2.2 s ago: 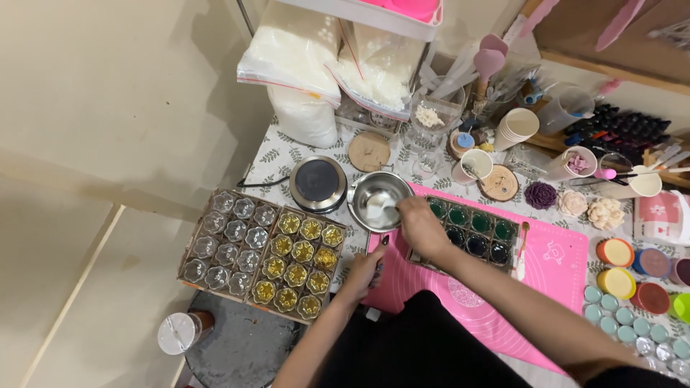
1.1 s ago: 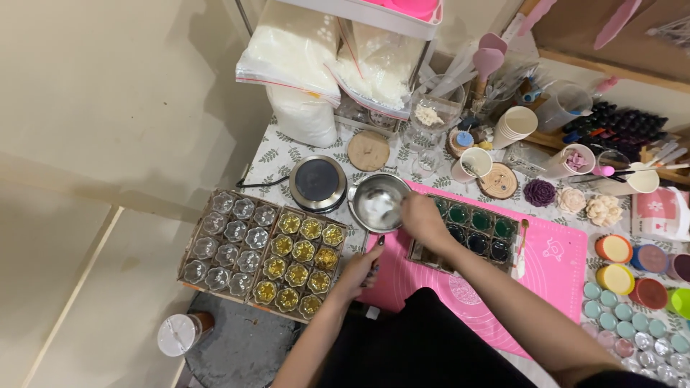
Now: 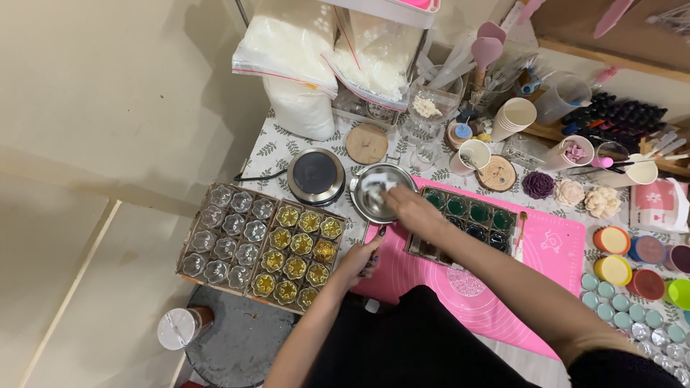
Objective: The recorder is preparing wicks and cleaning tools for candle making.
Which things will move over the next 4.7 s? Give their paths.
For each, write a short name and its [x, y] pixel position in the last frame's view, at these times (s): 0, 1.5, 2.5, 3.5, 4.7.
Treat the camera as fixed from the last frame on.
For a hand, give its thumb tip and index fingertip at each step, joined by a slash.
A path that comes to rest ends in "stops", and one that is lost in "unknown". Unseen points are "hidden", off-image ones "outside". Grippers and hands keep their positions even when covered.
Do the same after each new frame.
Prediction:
steel melting pot with handle: [383, 193] [378, 191] [383, 192] [379, 192] outside
white paper tissue: [376, 191] [379, 197] [386, 193] [386, 193] outside
metal spoon: [379, 193] [377, 190] [440, 143] [434, 147] [434, 147]
left hand: [381, 235]/[370, 256] [378, 234]/[370, 255] [380, 234]/[372, 256] [383, 245]/[376, 264] [636, 362]/[613, 376]
right hand: [401, 209]/[383, 193] [393, 197]/[389, 187] [447, 141]/[445, 136] [447, 162]/[458, 142] outside

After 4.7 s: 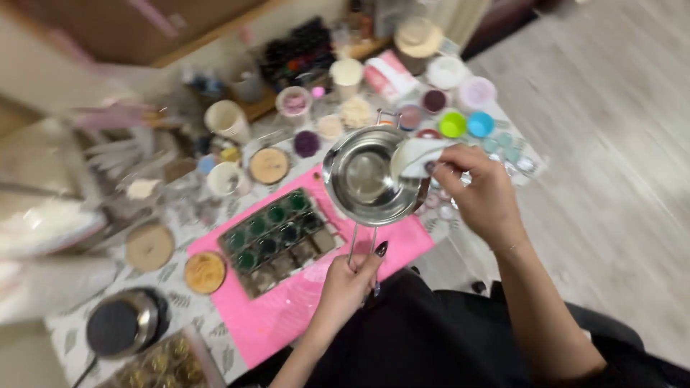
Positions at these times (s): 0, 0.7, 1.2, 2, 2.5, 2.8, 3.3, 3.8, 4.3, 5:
steel melting pot with handle: [374, 176] [435, 81] [417, 88] [380, 102] [220, 293] outside outside [90, 346] [135, 309] [154, 282]
white paper tissue: [416, 157] [586, 66] [472, 124] hidden hidden hidden hidden hidden hidden hidden
left hand: [378, 261]/[371, 289] [455, 155]/[454, 177] unknown
right hand: [433, 180]/[432, 169] [602, 71]/[594, 68] [480, 123]/[479, 123] [523, 146]/[541, 129] [436, 234]/[454, 217] [381, 243]/[387, 217] [244, 324]/[237, 304] [218, 375]/[221, 362] [247, 362]/[250, 346] [286, 321]/[288, 306]

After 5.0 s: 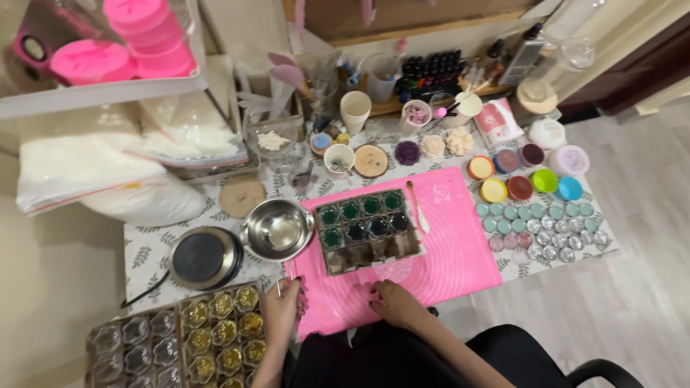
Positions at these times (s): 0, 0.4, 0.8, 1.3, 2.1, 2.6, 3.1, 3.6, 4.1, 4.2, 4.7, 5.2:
steel melting pot with handle: [278, 230] [283, 225] [280, 227] [280, 227] [280, 227] [280, 227] [280, 227] [280, 227] [263, 249] [235, 255] [169, 272] [173, 265]
yellow silicone cupcake mold: [494, 191] [494, 191] [494, 191] [494, 191] [494, 191] [487, 187] [498, 177] [455, 216] [404, 255] [388, 264] [312, 289] [303, 302]
pale yellow wax block: [494, 190] [494, 190] [494, 190] [494, 190] [494, 190] [487, 186] [498, 176] [454, 216] [403, 254] [386, 263] [310, 287] [302, 301]
left hand: [298, 281]/[301, 291] [301, 283]/[287, 279] [288, 283]/[280, 282] [387, 234]/[390, 220] [357, 270]/[316, 252] [321, 272]/[287, 260] [306, 277]/[272, 271] [303, 282]/[269, 283] [284, 303]/[273, 304] [257, 316]/[246, 317] [179, 340]/[171, 343] [184, 332]/[164, 332]
right hand: [373, 304]/[374, 292] [415, 279]/[417, 271] [434, 256]/[433, 258] [468, 230]/[455, 243] [493, 204]/[511, 187] [481, 195]/[506, 179] [494, 188]/[522, 160] [453, 232]/[462, 196] [399, 276]/[400, 237] [384, 287]/[383, 247] [300, 317]/[297, 273] [291, 333]/[295, 287]

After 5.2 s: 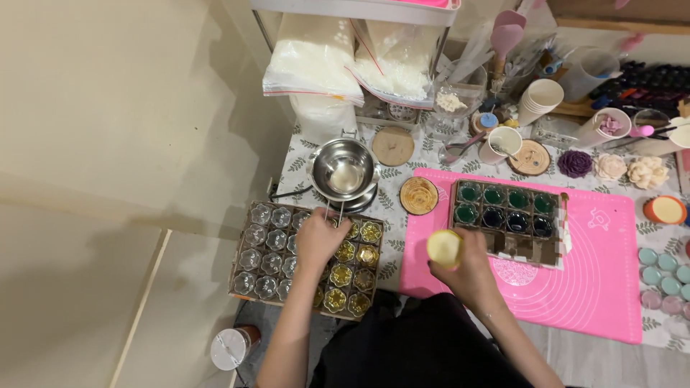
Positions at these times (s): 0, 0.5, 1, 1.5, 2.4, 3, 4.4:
yellow silicone cupcake mold: [444, 248] [404, 235] [393, 242] [387, 239] [359, 221] [314, 168] [290, 183]
pale yellow wax block: [443, 247] [405, 235] [394, 241] [389, 237] [382, 211] [334, 160] [334, 176]
left hand: [346, 222]/[327, 215] [389, 237]/[382, 239] [373, 234]/[371, 234] [364, 231]/[365, 230] [343, 220]/[354, 221] [297, 170]/[305, 173] [272, 191]/[282, 180]
right hand: [434, 265]/[455, 229] [394, 259]/[404, 213] [398, 235]/[392, 222] [400, 229]/[387, 224] [386, 204]/[368, 200] [327, 144]/[318, 152] [339, 173]/[330, 164]

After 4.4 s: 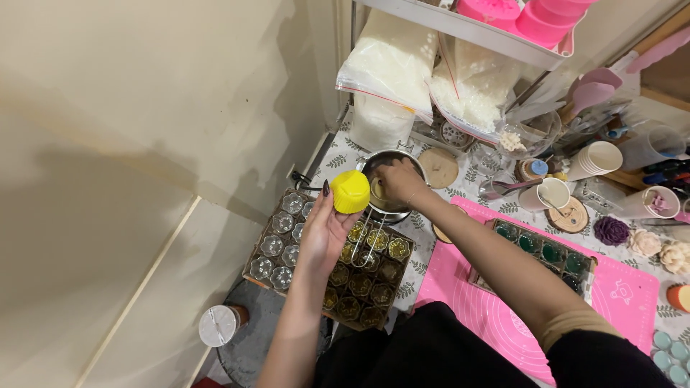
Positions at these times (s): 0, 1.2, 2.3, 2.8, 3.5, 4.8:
yellow silicone cupcake mold: [350, 192] [461, 278] outside outside outside outside
pale yellow wax block: [378, 189] [396, 186] stops
left hand: [328, 195]/[339, 185] [465, 273]/[465, 265] outside outside outside outside
right hand: [386, 187]/[377, 175] [486, 288]/[475, 274] outside outside outside outside

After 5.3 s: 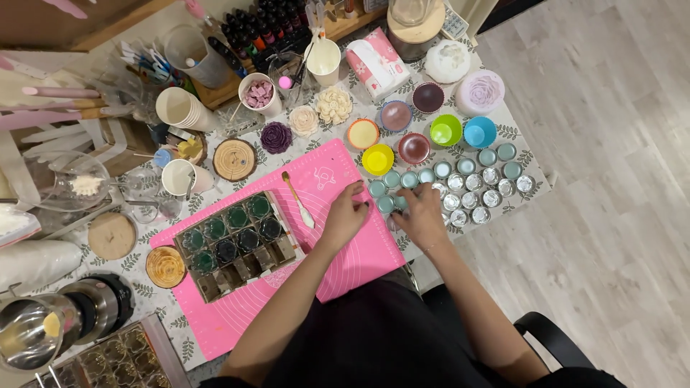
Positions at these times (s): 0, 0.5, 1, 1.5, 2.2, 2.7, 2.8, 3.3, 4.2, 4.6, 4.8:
teal tealight candle: [385, 204] [382, 205] [374, 189] [349, 213] hidden hidden hidden hidden hidden hidden hidden
teal tealight candle: hidden hidden hidden hidden [398, 192] [398, 192] [396, 192] [350, 204] stops
teal tealight candle: hidden hidden hidden hidden [416, 185] [416, 185] [416, 185] [416, 185] [414, 188] [405, 190] [400, 190]
left hand: [366, 204]/[360, 182] [341, 209]/[338, 195] [341, 208]/[338, 194] [345, 196]/[359, 199] [341, 191]/[356, 191] [339, 190]/[356, 192] [340, 188]/[357, 190] [345, 188]/[359, 192] [343, 188]/[356, 191] stops
right hand: [397, 217]/[399, 193] [379, 218]/[387, 195] [369, 201]/[378, 180] [362, 200]/[372, 181] [350, 215]/[359, 190] [394, 204]/[399, 181] [393, 206]/[399, 182] [355, 210]/[366, 185] [404, 196]/[426, 184] [395, 198]/[414, 184] [391, 199]/[410, 182]

